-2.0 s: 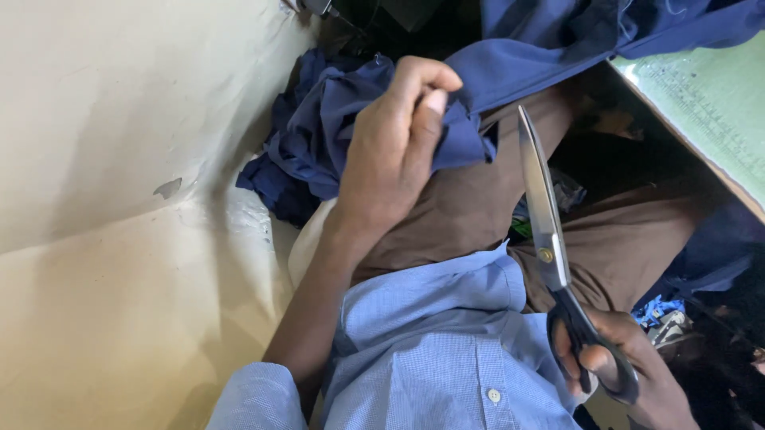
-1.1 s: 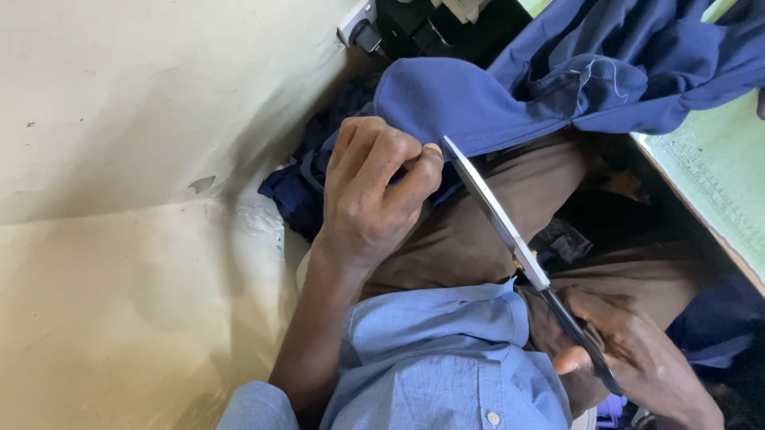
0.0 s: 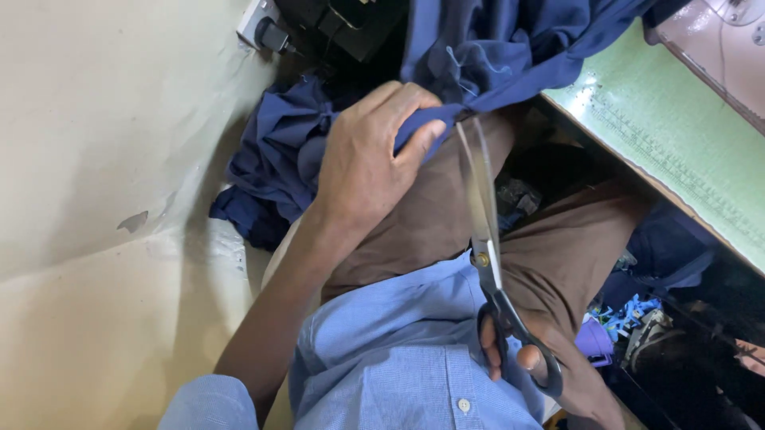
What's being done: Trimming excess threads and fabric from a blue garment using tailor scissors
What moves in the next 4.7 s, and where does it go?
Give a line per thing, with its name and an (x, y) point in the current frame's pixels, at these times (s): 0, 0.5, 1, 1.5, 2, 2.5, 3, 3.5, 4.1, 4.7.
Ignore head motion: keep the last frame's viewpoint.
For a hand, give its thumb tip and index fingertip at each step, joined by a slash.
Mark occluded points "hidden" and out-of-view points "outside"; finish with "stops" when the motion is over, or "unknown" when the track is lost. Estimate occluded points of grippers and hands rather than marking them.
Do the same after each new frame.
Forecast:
black-handled tailor scissors: (484, 259) (453, 263) (452, 262) (463, 271) (532, 261) (423, 271) (428, 247) (449, 240) (484, 246) (455, 263)
navy blue garment: (490, 60) (453, 68) (444, 69) (443, 65) (472, 81) (485, 85) (435, 70) (433, 71) (470, 81) (490, 71)
left hand: (438, 122)/(435, 117) (385, 132)/(385, 149) (387, 138)/(387, 149) (349, 123)/(353, 126) (420, 178)/(415, 176) (332, 145)/(330, 125) (295, 131)/(308, 154) (299, 132)/(308, 162) (376, 168)/(366, 163) (405, 146)/(403, 139)
right hand: (531, 348)/(488, 359) (498, 357)/(464, 358) (474, 350)/(474, 361) (491, 356)/(483, 371) (547, 351)/(519, 357) (459, 352)/(455, 365) (465, 337)/(463, 327) (475, 326)/(520, 316) (506, 323)/(513, 351) (488, 345)/(473, 361)

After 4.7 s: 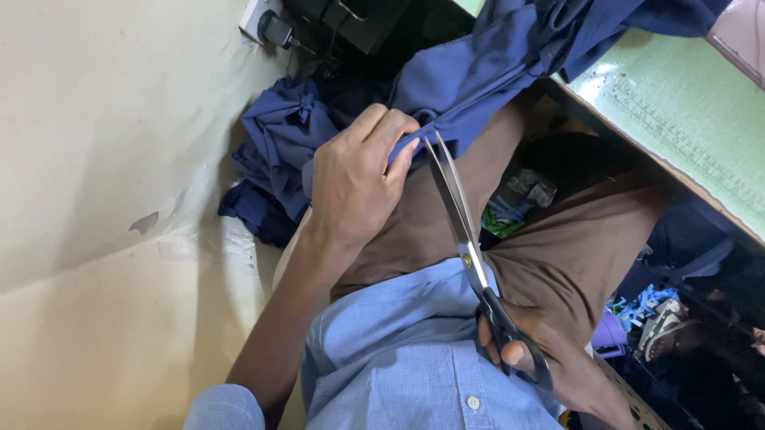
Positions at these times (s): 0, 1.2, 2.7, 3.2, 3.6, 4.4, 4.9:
black-handled tailor scissors: (471, 259) (480, 259) (478, 224) (475, 246) (491, 237) (439, 238) (453, 234)
navy blue garment: (508, 57) (483, 57) (424, 59) (431, 59) (447, 65) (424, 57) (422, 61)
left hand: (418, 140)/(415, 132) (369, 129)/(370, 123) (330, 129)/(345, 147) (337, 138)/(341, 141) (350, 135)/(330, 122) (312, 148)/(321, 147) (309, 141)/(318, 151)
right hand: (508, 345)/(490, 359) (501, 340)/(506, 364) (500, 323)/(547, 299) (518, 330)/(532, 341) (545, 319)/(523, 335) (465, 324)/(485, 323) (479, 319)/(522, 310)

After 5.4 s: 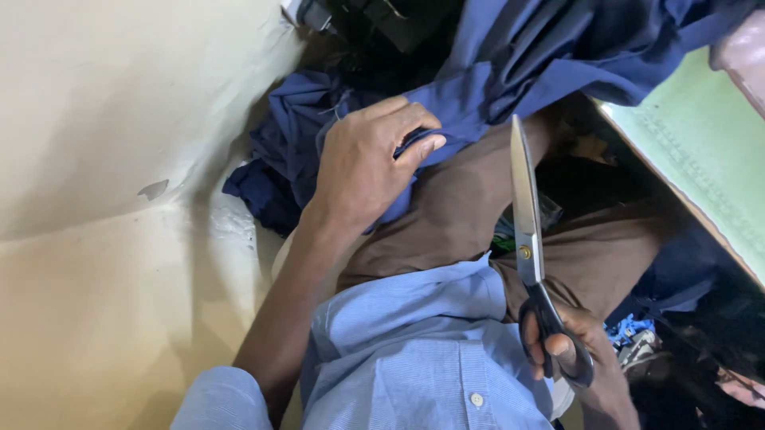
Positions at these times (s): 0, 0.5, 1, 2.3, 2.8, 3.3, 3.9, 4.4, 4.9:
black-handled tailor scissors: (530, 252) (632, 264) (476, 269) (468, 264) (484, 264) (482, 249) (468, 223) (472, 222) (509, 237)
navy blue garment: (526, 62) (526, 39) (521, 56) (502, 56) (503, 62) (513, 56) (496, 40) (488, 41) (512, 62)
left hand: (441, 140)/(431, 136) (430, 65)/(422, 83) (417, 135)/(418, 120) (412, 120)/(425, 135) (401, 116)/(407, 120) (403, 124)/(411, 107) (366, 113)/(377, 128) (357, 112)/(373, 127) (410, 148)/(395, 146)
right hand: (552, 336)/(533, 348) (627, 340)/(573, 335) (522, 354)/(477, 363) (482, 349)/(481, 362) (505, 342)/(492, 365) (508, 329)/(492, 342) (504, 314)/(495, 303) (496, 312)/(513, 305) (541, 316)/(536, 341)

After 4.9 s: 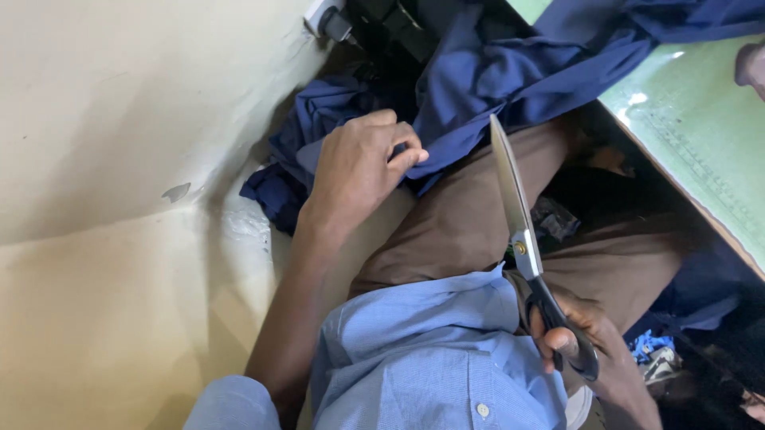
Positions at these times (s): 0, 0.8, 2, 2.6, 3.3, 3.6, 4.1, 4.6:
black-handled tailor scissors: (525, 248) (530, 254) (505, 259) (558, 261) (496, 260) (507, 252) (516, 253) (563, 261)
navy blue garment: (532, 74) (570, 72) (545, 78) (582, 71) (551, 84) (529, 78) (532, 75) (561, 73)
left hand: (427, 157)/(412, 155) (507, 160)/(480, 142) (459, 133)/(461, 148) (516, 159)/(493, 132) (436, 130)/(443, 147) (421, 129)/(434, 154) (423, 127)/(425, 142) (502, 148)/(483, 136)
right hand: (556, 330)/(550, 355) (550, 332)/(527, 347) (519, 333)/(524, 365) (573, 342)/(544, 361) (525, 341)/(509, 347) (526, 343)/(524, 332) (539, 331)/(548, 350) (583, 341)/(555, 359)

